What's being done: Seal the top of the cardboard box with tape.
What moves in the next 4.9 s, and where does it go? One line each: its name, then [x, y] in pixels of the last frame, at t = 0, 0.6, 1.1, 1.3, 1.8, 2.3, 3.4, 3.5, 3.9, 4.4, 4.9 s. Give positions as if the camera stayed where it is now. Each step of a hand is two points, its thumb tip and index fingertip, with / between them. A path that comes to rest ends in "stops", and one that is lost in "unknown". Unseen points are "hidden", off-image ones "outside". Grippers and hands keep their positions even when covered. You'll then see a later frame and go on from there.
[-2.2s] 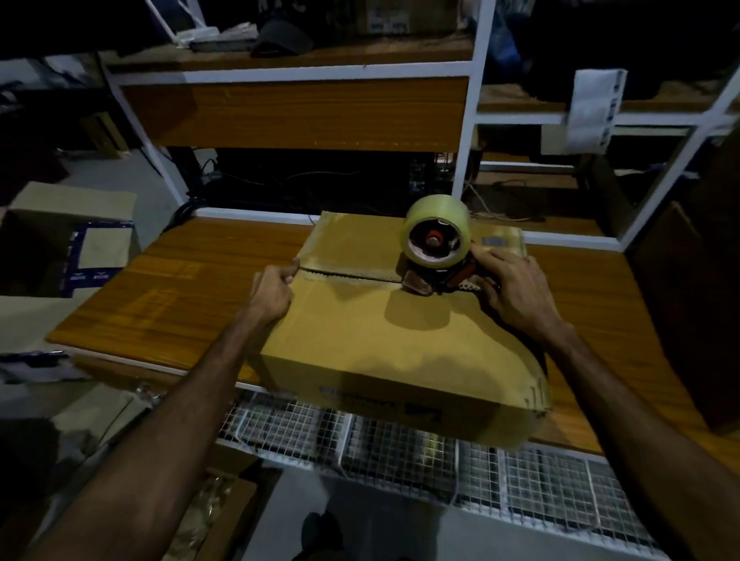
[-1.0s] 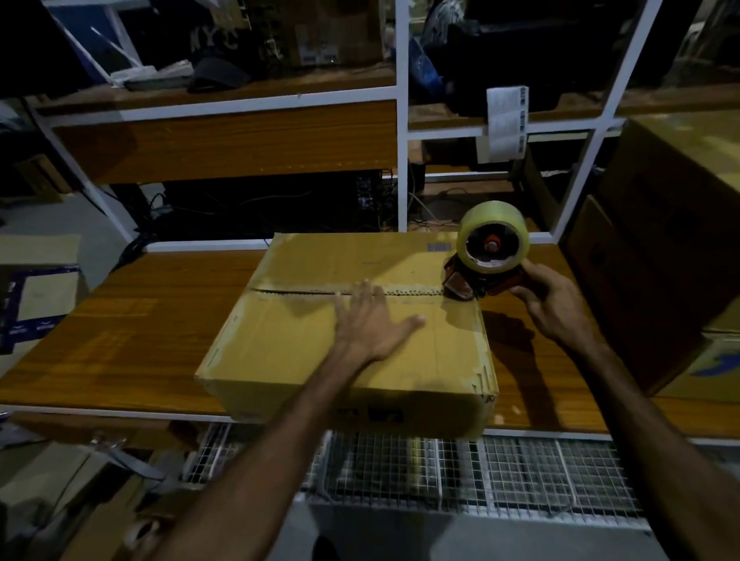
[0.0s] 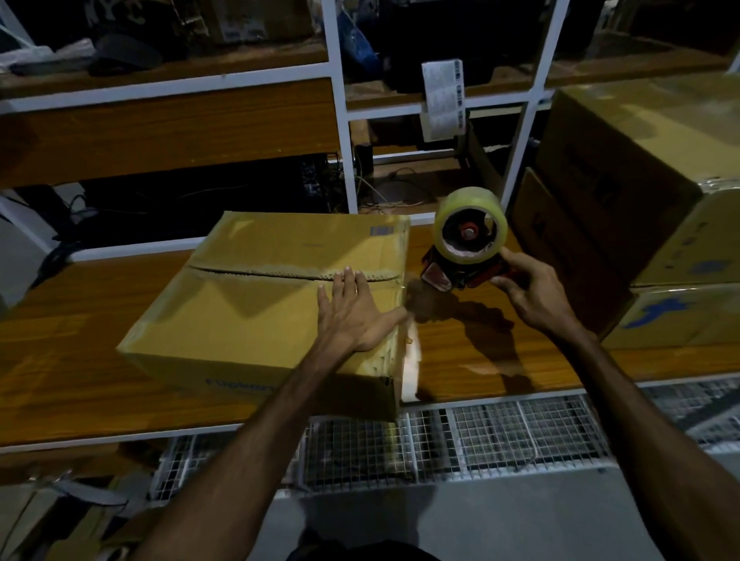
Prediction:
brown cardboard box: [283, 310] [264, 302] [263, 302] [265, 302] [264, 304] [265, 303] [270, 298] [271, 297] [266, 299] [262, 299] [267, 305]
red tape dispenser with tape roll: [467, 246] [443, 292] [424, 290] [423, 288] [450, 288] [460, 289] [457, 298] stops
left hand: [406, 307]/[357, 268] [376, 305]/[334, 264] [375, 305]/[334, 264] [375, 305]/[334, 264] [371, 308]/[330, 267] [372, 308]/[332, 266] [371, 301]/[345, 266] [368, 304]/[356, 267] [366, 301]/[370, 272] [251, 270]/[242, 247] [196, 253]/[191, 264]
right hand: [493, 279]/[489, 244] [485, 308]/[474, 274] [453, 326]/[451, 288] [449, 329]/[449, 288] [467, 330]/[479, 288] [460, 309]/[460, 309] [366, 284]/[382, 284] [360, 279]/[378, 285] [368, 282]/[364, 282] [367, 296]/[382, 261] [283, 277]/[341, 269]

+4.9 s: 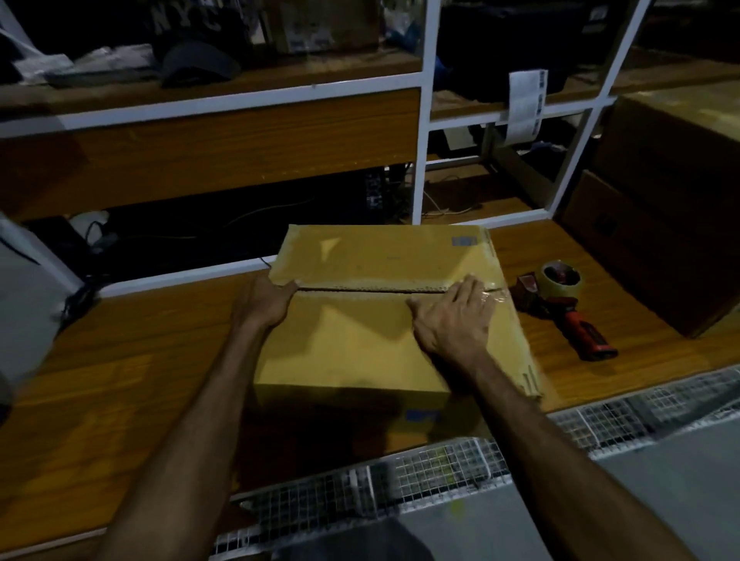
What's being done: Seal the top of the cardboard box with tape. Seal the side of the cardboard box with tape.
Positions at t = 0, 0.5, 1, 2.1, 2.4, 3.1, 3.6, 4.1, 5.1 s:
brown cardboard box: [390, 326] [396, 327] [392, 326] [376, 326] [373, 335] [389, 342] [395, 342] [391, 337] [391, 337]
red tape dispenser with tape roll: [558, 303] [558, 303] [558, 303] [558, 303] [558, 303] [558, 303] [558, 303] [558, 296] [549, 287]
left hand: [300, 277]/[287, 290] [278, 297]/[290, 295] [268, 285]/[283, 306] [552, 354]/[489, 308] [526, 388]/[483, 331] [335, 440]/[374, 382] [469, 409]/[456, 353] [522, 329]/[497, 304] [519, 308]/[497, 287]
right hand: [415, 295]/[465, 281] [248, 305]/[277, 288] [422, 302]/[449, 281] [464, 245]/[471, 246] [471, 254]/[489, 264] [503, 359]/[524, 350] [541, 346]/[535, 341] [561, 319]/[564, 300] [546, 313]/[548, 296]

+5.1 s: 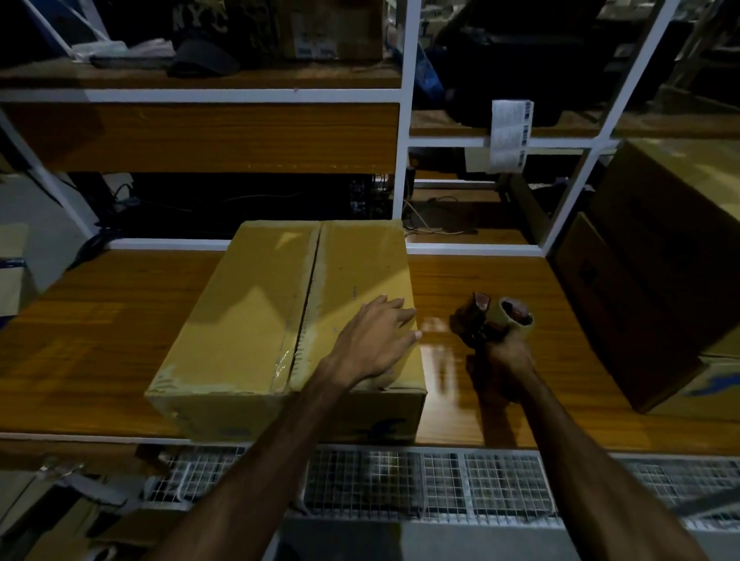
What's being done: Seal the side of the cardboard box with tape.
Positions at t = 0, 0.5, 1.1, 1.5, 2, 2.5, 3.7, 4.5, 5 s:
red tape dispenser with tape roll: [497, 323] [450, 260] [346, 261] [281, 270] [212, 291] [208, 302] [237, 321] stops
left hand: [420, 329]/[413, 306] [379, 259]/[386, 305] [267, 323]/[275, 332] [157, 338]/[195, 356] [135, 355]/[133, 360] [115, 387]/[105, 397] [174, 432]/[172, 441] [151, 410]/[145, 413] [173, 400]/[171, 377]
right hand: [484, 347]/[493, 331] [432, 311]/[441, 286] [327, 321]/[333, 296] [267, 336]/[267, 307] [212, 357]/[207, 321] [237, 358]/[212, 324] [242, 373]/[243, 341] stops

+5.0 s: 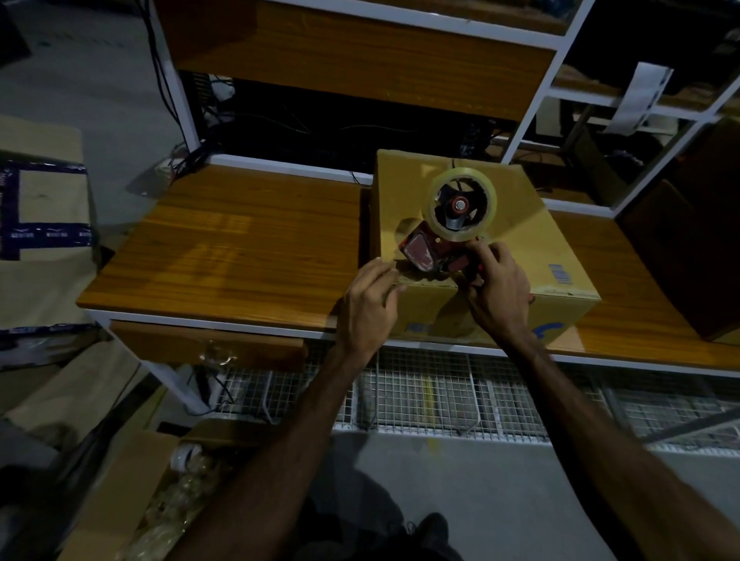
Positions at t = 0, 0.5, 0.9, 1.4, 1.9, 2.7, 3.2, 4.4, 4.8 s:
red tape dispenser with tape roll: [451, 228] [446, 231] [551, 242] [624, 258] [622, 257] [665, 271] [643, 294] [594, 293] [595, 288]
left hand: [396, 290]/[393, 271] [381, 290]/[389, 270] [383, 291]/[384, 275] [392, 293]/[394, 273] [562, 302]/[557, 284] [535, 303]/[547, 283] [535, 303]/[546, 282] [548, 300]/[550, 282] [545, 303]/[549, 283]
right hand: [457, 273]/[465, 245] [457, 274]/[462, 247] [564, 288]/[569, 258] [627, 305]/[633, 284] [625, 303]/[632, 281] [679, 322]/[684, 294] [677, 331]/[674, 305] [601, 316]/[598, 297] [591, 315]/[602, 291]

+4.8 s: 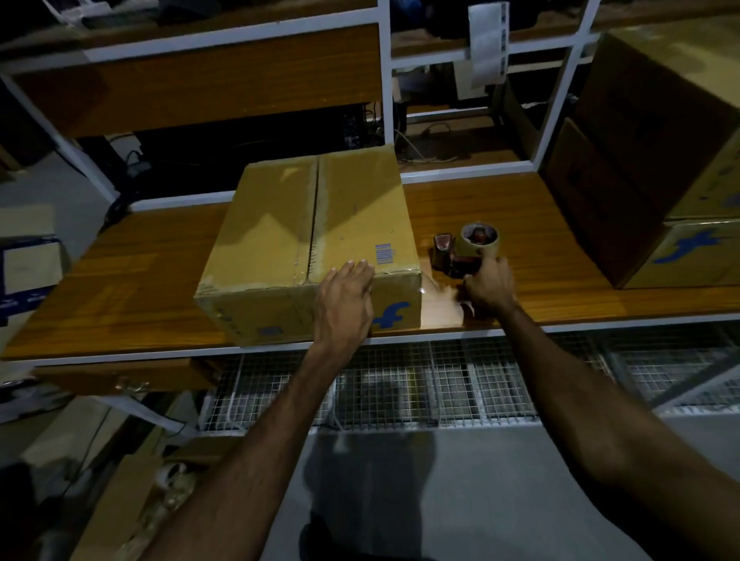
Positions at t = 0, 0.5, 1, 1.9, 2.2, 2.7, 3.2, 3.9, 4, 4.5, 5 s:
left hand: [363, 287]/[368, 265] [364, 287]/[370, 265] [362, 288]/[369, 262] [363, 294]/[366, 258] [354, 295]/[361, 264] [171, 322]/[181, 279] [206, 316]/[203, 284] [207, 306]/[210, 299] [216, 310]/[208, 303] [209, 301]/[188, 308] [207, 301]/[176, 311]
right hand: [465, 285]/[477, 258] [415, 295]/[424, 269] [395, 320]/[413, 283] [410, 281]/[414, 266] [419, 295]/[415, 264] [380, 269]/[364, 265] [294, 268]/[285, 266] [262, 277]/[286, 273] [253, 278]/[286, 273] [224, 293]/[252, 283] [328, 288]/[340, 281]

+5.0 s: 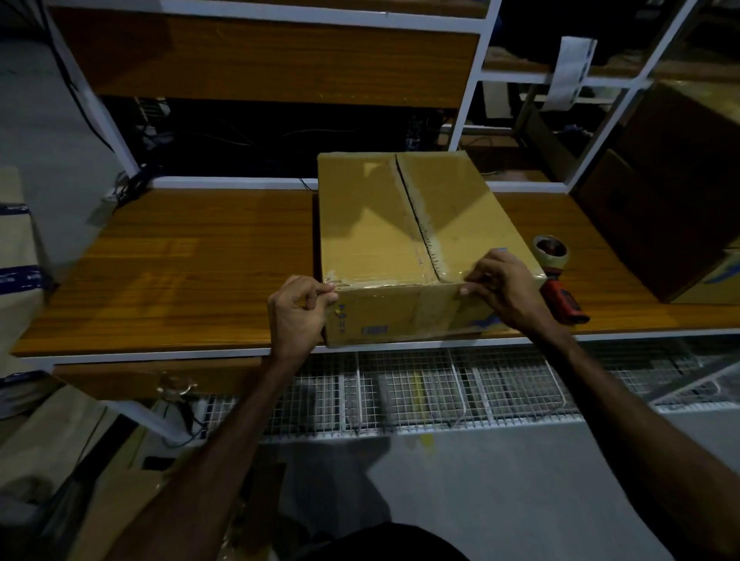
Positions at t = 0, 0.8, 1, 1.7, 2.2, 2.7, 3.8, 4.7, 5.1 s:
brown cardboard box: [420, 249] [420, 249] [420, 249] [422, 246] [420, 241] [414, 237] [342, 240] [347, 251] [366, 248]
left hand: [332, 295]/[315, 305] [316, 301]/[312, 307] [365, 284]/[361, 259] [333, 281]/[323, 267] [323, 299]/[315, 300] [315, 294]/[308, 285] [293, 301]/[268, 294] [347, 309]/[289, 300] [325, 296]/[294, 274]
right hand: [460, 289]/[469, 282] [553, 289]/[540, 275] [473, 287]/[469, 257] [530, 266]/[533, 253] [514, 268]/[537, 260] [515, 308]/[525, 264] [439, 217]/[448, 219] [369, 315]/[364, 319] [456, 237]/[463, 231]

